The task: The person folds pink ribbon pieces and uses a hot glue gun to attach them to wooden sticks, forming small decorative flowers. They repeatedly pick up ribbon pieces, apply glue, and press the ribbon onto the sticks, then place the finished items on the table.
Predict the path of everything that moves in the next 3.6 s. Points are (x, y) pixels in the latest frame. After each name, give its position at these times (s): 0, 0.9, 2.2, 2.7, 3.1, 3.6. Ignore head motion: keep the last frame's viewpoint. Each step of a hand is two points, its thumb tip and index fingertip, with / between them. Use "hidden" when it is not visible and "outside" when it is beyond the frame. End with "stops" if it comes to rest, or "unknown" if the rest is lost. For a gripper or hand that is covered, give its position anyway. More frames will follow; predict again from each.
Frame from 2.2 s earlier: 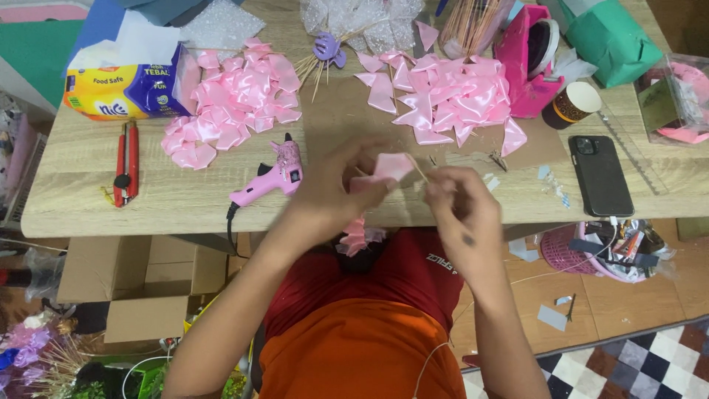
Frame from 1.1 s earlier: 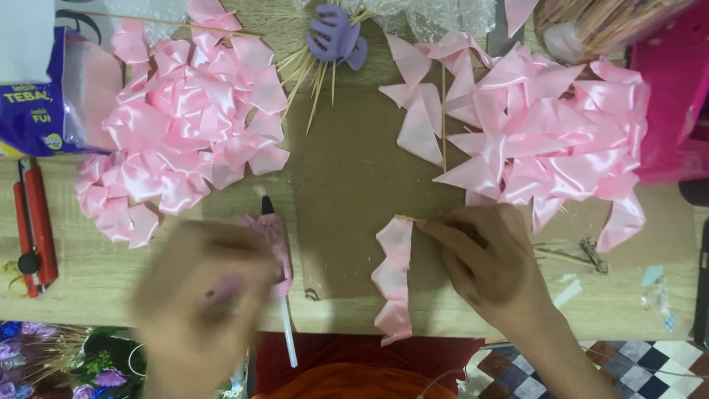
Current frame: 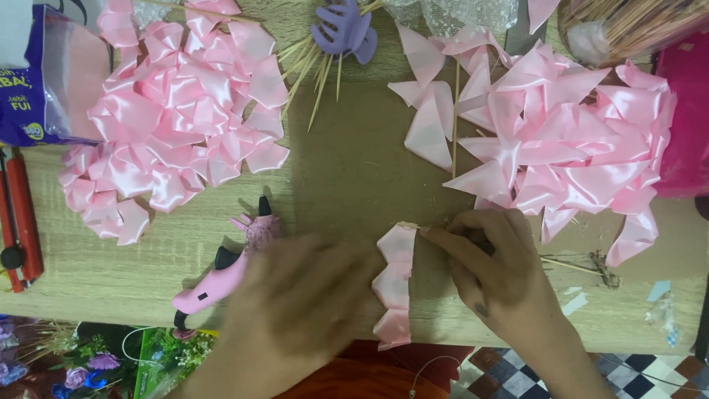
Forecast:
pink hot glue gun: (246, 257) (247, 261) (387, 332) (386, 327) (377, 326) (365, 328)
long strip of pink ribbon petals: (394, 286) (395, 296) (406, 311) (409, 324) (407, 316) (404, 310)
wooden skewer: (498, 247) (503, 257) (507, 266) stops
left hand: (365, 296)/(362, 269) (233, 286)/(220, 248) (365, 321)/(347, 317) (369, 315)/(342, 320) (354, 314)/(340, 312) (342, 313)/(335, 310)
right hand: (460, 246)/(429, 231) (456, 246)/(449, 246) (457, 258)/(447, 263) stops

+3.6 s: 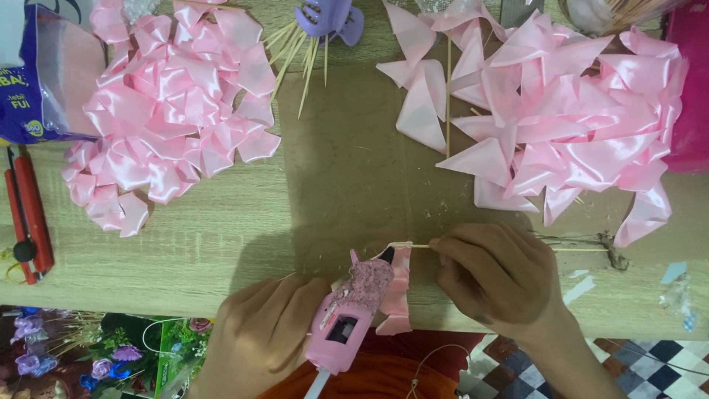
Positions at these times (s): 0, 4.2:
pink hot glue gun: (351, 310) (279, 234)
long strip of pink ribbon petals: (397, 294) outside
left hand: (333, 297)/(326, 294) (499, 331)/(515, 271)

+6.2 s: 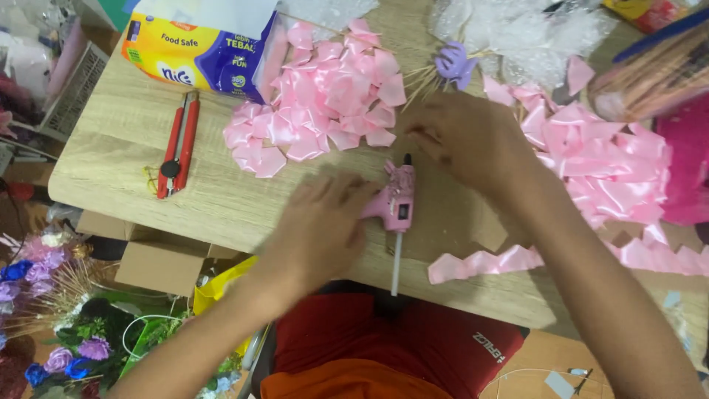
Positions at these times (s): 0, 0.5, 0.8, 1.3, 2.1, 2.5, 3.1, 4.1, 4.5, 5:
pink hot glue gun: (395, 201) (333, 218) (356, 220) (377, 208) (374, 195) (377, 188) (371, 228) stops
folded pink ribbon petal: (380, 137) (383, 136) (424, 182) (427, 184) (422, 188) (423, 187) (426, 187) (443, 180) (467, 179) (482, 164)
folded pink ribbon petal: (346, 137) (346, 137) (346, 137) (346, 137) (346, 137) (346, 137) (346, 137) (390, 174) (423, 173) (426, 171)
left hand: (353, 222)/(372, 187) (335, 231)/(329, 210) (364, 233)/(352, 221) (388, 217)/(358, 217) (381, 207)/(364, 202) (382, 200)/(375, 191) (344, 230)/(355, 205) (406, 149)/(406, 157) (451, 170)/(458, 150) (466, 161)/(473, 144)
right hand: (414, 138)/(417, 140) (388, 138)/(405, 149) (439, 187)/(444, 182) (440, 197)/(435, 197) (443, 209)/(426, 199) (442, 209)/(426, 200) (437, 194)/(437, 190) (445, 188)/(443, 159) (462, 179)/(458, 173) (478, 168)/(469, 149)

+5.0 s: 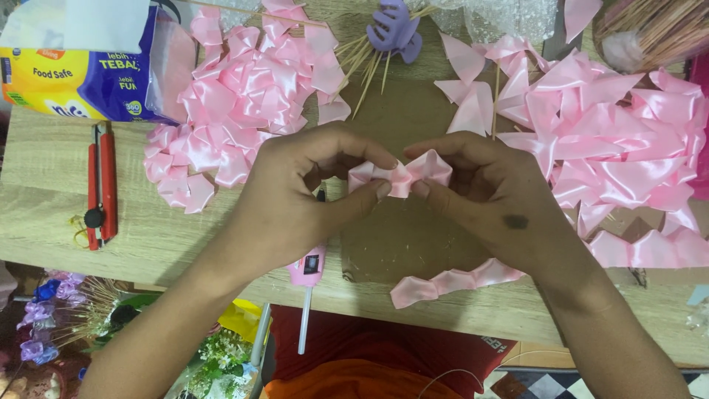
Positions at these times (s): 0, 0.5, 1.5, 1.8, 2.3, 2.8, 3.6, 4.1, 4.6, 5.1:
pink hot glue gun: (308, 260) (308, 260) (308, 260) (308, 260) (308, 260) (308, 260) (308, 260) (308, 260) (301, 246) (304, 273)
folded pink ribbon petal: (428, 170) (425, 167) (431, 166) (431, 167) (434, 168) (438, 167) (447, 175) (467, 164) (468, 191) (452, 198)
folded pink ribbon petal: (371, 177) (369, 176) (376, 167) (377, 169) (377, 172) (380, 166) (391, 173) (414, 165) (431, 182) (416, 182)
left hand: (387, 187)/(391, 166) (379, 191)/(388, 165) (408, 187)/(383, 130) (405, 182)/(398, 130) (419, 187)/(411, 119) (411, 173)/(416, 171) (426, 186)/(430, 171) (394, 178)/(405, 168) (262, 280)/(281, 210) (310, 276)/(293, 241)
right hand: (416, 183)/(403, 157) (411, 187)/(403, 155) (417, 187)/(414, 155) (416, 187)/(413, 146) (415, 186)/(430, 134) (422, 183)/(438, 129) (418, 187)/(438, 122) (430, 186)/(434, 126) (414, 193)/(407, 186) (399, 199)/(392, 190)

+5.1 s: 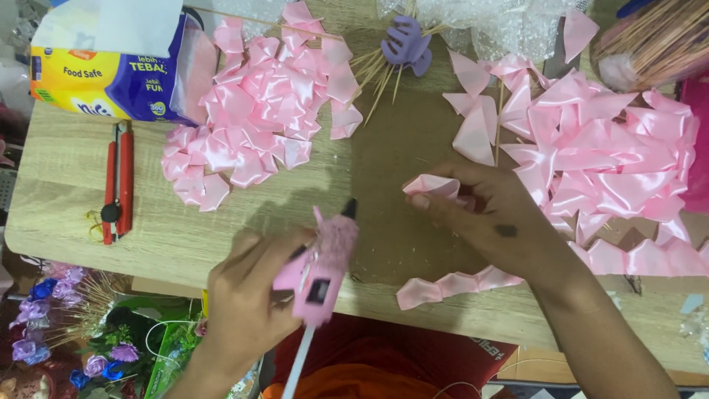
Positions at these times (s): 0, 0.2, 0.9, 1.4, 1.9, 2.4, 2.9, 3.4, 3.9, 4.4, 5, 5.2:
pink hot glue gun: (321, 269) (345, 275) (365, 266) (359, 268) (345, 258) stops
folded pink ribbon petal: (465, 202) (457, 209) (454, 213) (462, 210) (469, 208) (467, 207) (469, 212) (475, 223) (477, 223) (483, 220) (467, 215) (468, 224)
folded pink ribbon petal: (431, 186) (424, 199) (426, 204) (429, 201) (436, 196) (436, 197) (434, 200) (439, 208) (441, 215) (449, 213) (445, 209) (449, 226)
folded pink ribbon petal: (345, 121) (345, 121) (345, 121) (345, 121) (345, 121) (348, 145) (364, 173) (395, 203) (397, 203) (409, 203) (401, 197) (402, 195)
left hand: (326, 273)/(310, 239) (347, 274)/(332, 251) (345, 261)/(343, 254) (340, 268)/(336, 263) (290, 194)/(288, 178) (342, 148)/(335, 146) (369, 186)/(358, 186) (410, 215)/(395, 195) (416, 215)/(399, 196) (423, 218)/(411, 183) (423, 206)/(379, 232) (428, 209)/(362, 224)
right hand: (415, 201)/(408, 194) (408, 208)/(396, 205) (409, 212)/(401, 220) (413, 211)/(406, 215) (420, 209)/(410, 201) (420, 211)/(411, 203) (418, 215)/(405, 202) (418, 223)/(406, 214) (416, 232)/(404, 226) (415, 221)/(427, 240) (419, 218)/(414, 224) (430, 206)/(413, 221)

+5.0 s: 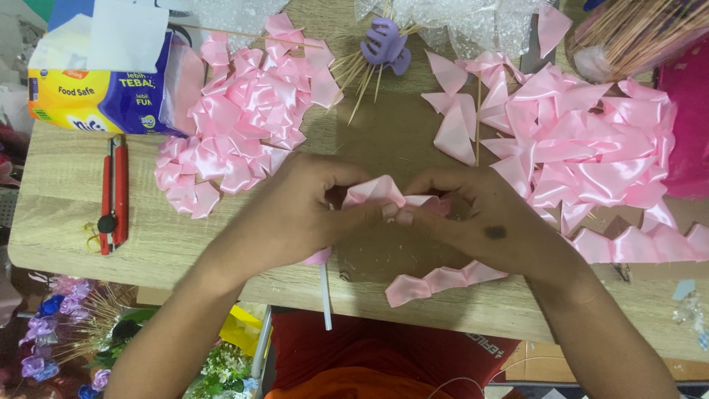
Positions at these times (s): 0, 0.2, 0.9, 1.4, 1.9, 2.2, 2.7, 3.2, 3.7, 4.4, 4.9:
pink hot glue gun: (318, 255) (318, 255) (318, 255) (318, 255) (318, 255) (318, 255) (313, 227) (346, 270) (350, 255) (349, 257) (321, 231)
folded pink ribbon petal: (440, 207) (440, 216) (441, 251) (443, 245) (445, 240) (463, 241) (454, 245) (470, 206) (470, 208) (472, 207) (483, 201)
folded pink ribbon petal: (419, 203) (423, 219) (421, 227) (430, 223) (432, 221) (443, 216) (437, 220) hidden hidden hidden hidden
folded pink ribbon petal: (373, 193) (374, 191) (384, 190) (395, 188) (411, 191) (408, 195) (407, 198) (427, 186) (429, 188) (431, 187) (442, 179)
left hand: (395, 200)/(354, 228) (400, 203)/(334, 221) (403, 206)/(327, 202) (392, 183)/(377, 209) (382, 182)/(380, 195) (355, 217)/(310, 245) (281, 253)/(291, 217) (364, 280)/(340, 256) (343, 257)/(338, 252) (346, 262)/(338, 259) (296, 253)/(301, 220)
right hand: (393, 212)/(390, 219) (403, 201)/(389, 216) (395, 211)/(424, 247) (402, 210)/(409, 238) (410, 199)/(406, 180) (421, 187)/(424, 186) (431, 197)/(406, 200) (416, 197)/(423, 166) (412, 202)/(404, 173) (416, 203)/(409, 174) (423, 192)/(425, 165)

